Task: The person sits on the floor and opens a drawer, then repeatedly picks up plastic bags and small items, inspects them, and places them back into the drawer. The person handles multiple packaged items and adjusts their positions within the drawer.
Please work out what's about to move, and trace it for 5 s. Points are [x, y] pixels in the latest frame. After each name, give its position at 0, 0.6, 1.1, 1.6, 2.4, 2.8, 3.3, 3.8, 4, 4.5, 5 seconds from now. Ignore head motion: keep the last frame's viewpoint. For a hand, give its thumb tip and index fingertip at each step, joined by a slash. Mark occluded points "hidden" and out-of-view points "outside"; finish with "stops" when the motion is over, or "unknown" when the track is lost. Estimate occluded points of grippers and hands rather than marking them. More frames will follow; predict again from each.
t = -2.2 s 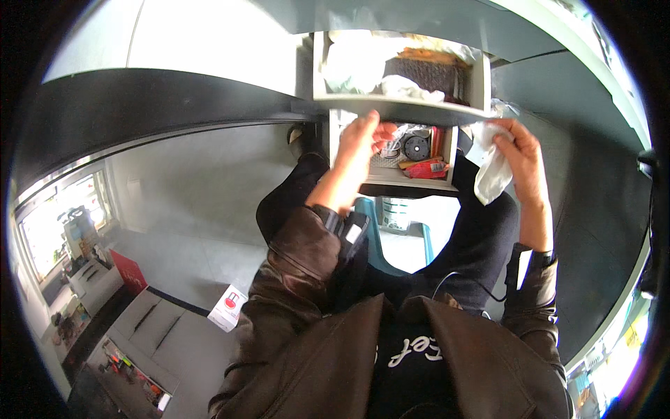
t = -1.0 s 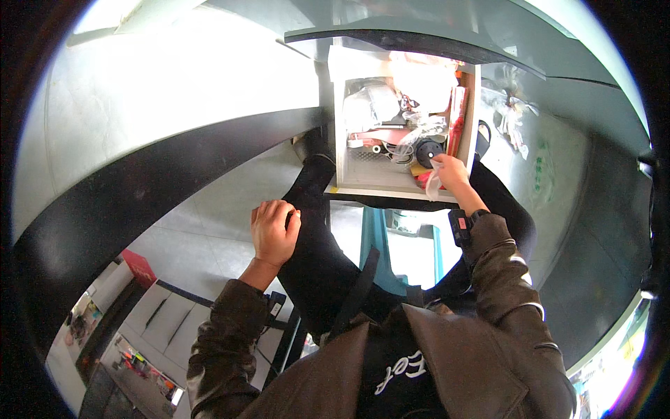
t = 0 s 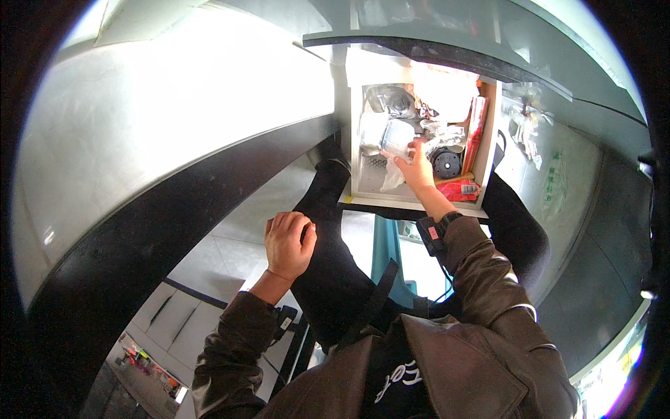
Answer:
white crumpled wipe: [393, 173] [394, 173] [420, 144] [411, 184] [411, 175] [424, 184] [464, 167] [466, 172] [465, 172] [471, 184] [493, 208]
pink rice paddle: [399, 148] [399, 148] [399, 148] [399, 148] [399, 150] [402, 161] [473, 141] [486, 154] [469, 149] [448, 153] [448, 153]
clear plastic container: [387, 135] [388, 135] [390, 118] stops
right hand: [394, 159]/[410, 144] [396, 156]/[404, 150] [429, 137]/[429, 128] [421, 179]/[415, 166] [418, 162]/[418, 145] [429, 168]/[425, 160] [472, 154]/[477, 150] [475, 166]/[477, 158] [473, 164]/[478, 155] [473, 180]/[471, 179] [497, 212]/[492, 200]

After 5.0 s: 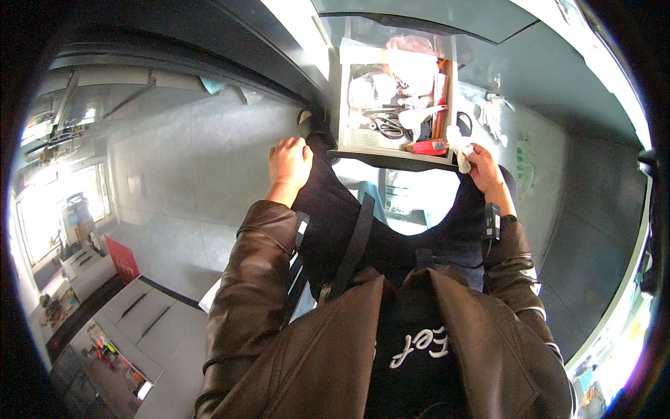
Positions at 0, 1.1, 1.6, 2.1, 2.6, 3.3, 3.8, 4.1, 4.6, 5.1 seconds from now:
white crumpled wipe: [460, 148] [462, 137] [468, 127] [472, 93] [443, 32] [479, 103] [460, 144] [446, 162] [444, 158] [452, 154]
orange and red printed food pouch: [428, 147] [428, 147] [428, 147] [428, 147] [428, 147] [428, 147] [428, 147] [427, 147] [425, 141] [425, 118]
right hand: [464, 150]/[458, 142] [468, 151]/[469, 139] [476, 136]/[477, 130] [478, 98]/[481, 97] [452, 49]/[454, 35] [478, 110]/[484, 112] [468, 138]/[465, 133] [449, 150]/[446, 147] [443, 143]/[441, 141] [445, 134]/[438, 134]

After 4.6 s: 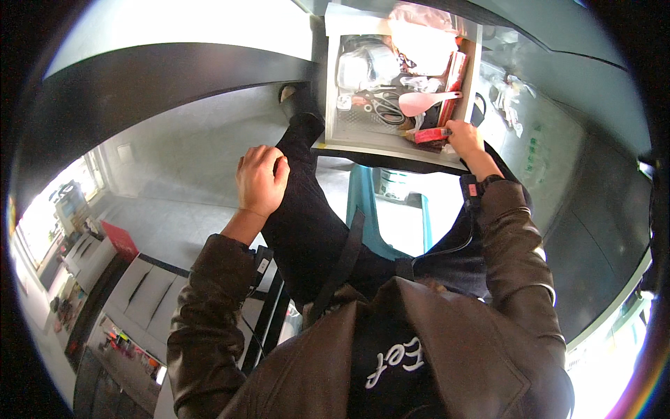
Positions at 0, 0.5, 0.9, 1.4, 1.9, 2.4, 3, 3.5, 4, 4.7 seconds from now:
white crumpled wipe: [450, 150] [462, 170] [435, 225] [442, 253] [440, 274] [435, 265] [430, 252] [436, 247] [427, 263] [433, 265]
orange and red printed food pouch: [430, 134] [436, 134] [416, 202] [413, 263] [400, 272] [408, 288] [412, 261] [414, 257] [397, 253] [410, 264]
left hand: [285, 160]/[280, 161] [292, 155]/[283, 154] [385, 199]/[392, 177] [382, 247]/[377, 194] [373, 243]/[372, 213] [393, 277]/[392, 214] [373, 250]/[353, 200] [375, 257]/[371, 204] [350, 236]/[352, 189] [374, 245]/[382, 210]
right hand: [451, 133]/[449, 129] [459, 145]/[449, 142] [428, 209]/[420, 198] [452, 241]/[441, 209] [437, 270]/[427, 245] [436, 257]/[442, 228] [438, 249]/[443, 212] [444, 237]/[451, 222] [435, 243]/[443, 232] [446, 252]/[451, 234]

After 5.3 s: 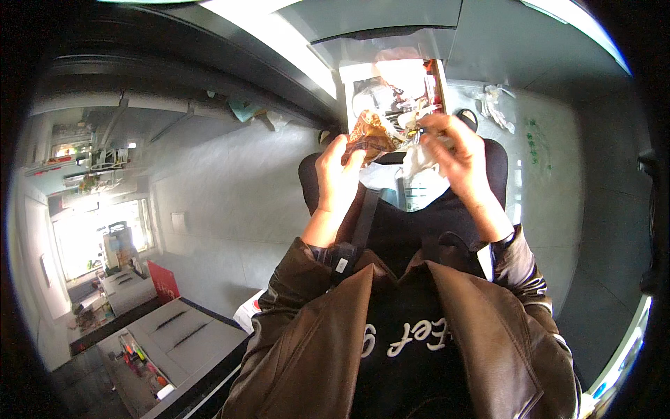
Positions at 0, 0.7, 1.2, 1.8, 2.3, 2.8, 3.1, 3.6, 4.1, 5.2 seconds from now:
white crumpled wipe: [419, 162] [416, 168] [414, 184] [411, 191] [406, 190] [398, 194] [409, 193] [416, 191] [455, 156] [395, 228]
orange and red printed food pouch: [381, 136] [390, 152] [388, 135] [378, 137] [369, 130] [367, 139] [374, 138] [381, 135] [329, 131] [366, 191]
left hand: [362, 151]/[357, 142] [392, 175]/[381, 139] [383, 153]/[370, 130] [366, 159]/[357, 130] [346, 152]/[333, 125] [355, 157]/[343, 131] [357, 162]/[353, 134] [357, 157]/[347, 127] [332, 159]/[330, 145] [354, 182]/[356, 179]
right hand: [427, 141]/[426, 125] [415, 148]/[416, 138] [411, 157]/[412, 151] [408, 169]/[400, 155] [407, 161]/[391, 147] [398, 166]/[385, 154] [411, 155]/[386, 130] [417, 152]/[388, 126] [455, 133]/[453, 107] [375, 206]/[370, 179]

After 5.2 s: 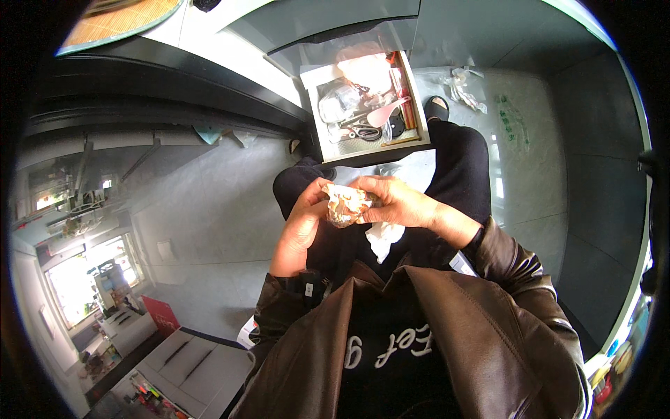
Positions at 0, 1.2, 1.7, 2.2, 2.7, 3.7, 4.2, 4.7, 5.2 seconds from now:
white crumpled wipe: [383, 238] [389, 255] [389, 262] [389, 268] [389, 275] [385, 267] [386, 246] [387, 213] [389, 77]
orange and red printed food pouch: [348, 204] [336, 224] [343, 240] [336, 245] [340, 247] [341, 223] [348, 209] [356, 198] [293, 162]
left hand: [333, 196]/[335, 192] [338, 223]/[335, 218] [340, 251]/[332, 232] [332, 250]/[326, 225] [329, 265]/[328, 231] [329, 238]/[320, 211] [349, 229]/[344, 213] [347, 201]/[346, 198] [277, 183]/[285, 169]
right hand: [359, 219]/[349, 191] [358, 242]/[351, 226] [360, 265]/[340, 233] [358, 262]/[343, 241] [357, 268]/[335, 242] [356, 249]/[338, 228] [364, 223]/[355, 212] [371, 189]/[362, 171] [381, 50]/[379, 47]

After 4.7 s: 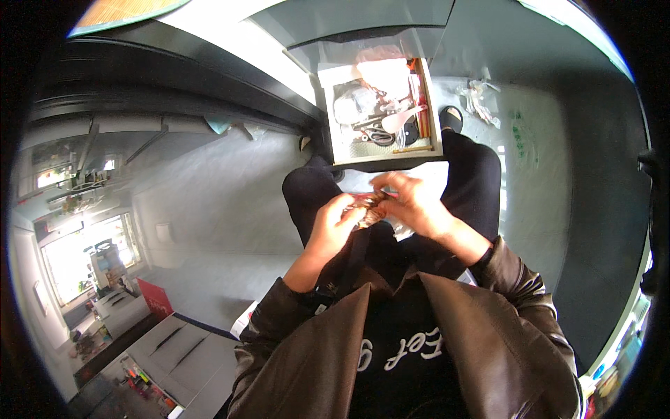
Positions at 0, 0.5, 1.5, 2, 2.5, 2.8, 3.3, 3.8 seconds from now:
white crumpled wipe: [399, 226] [410, 86] [407, 133] [427, 154] [410, 6] [404, 26] [433, 128] [423, 129]
orange and red printed food pouch: [368, 207] [306, 162] [305, 174] [308, 169] [312, 168] [310, 167] [303, 176] [288, 70]
gray-fronted drawer with chopsticks and dark mat: [365, 32] [365, 32] [374, 72] [368, 82] [368, 82] [368, 82] hidden hidden
gray-fronted drawer with plastic bags: [358, 14] [358, 14] [358, 14] [358, 14] [352, 5] [360, 10] [379, 43] [385, 41]
left hand: [359, 210]/[358, 206] [288, 183]/[296, 169] [279, 194]/[292, 184] [283, 190]/[297, 181] [287, 188]/[300, 178] [286, 187]/[299, 176] [278, 202]/[289, 192] [236, 94]/[258, 79]
right hand: [385, 200]/[378, 181] [405, 58]/[402, 53] [412, 101]/[410, 101] [406, 118]/[404, 131] outside [408, 2]/[409, 6] [435, 91]/[439, 92] [429, 93]/[430, 93]

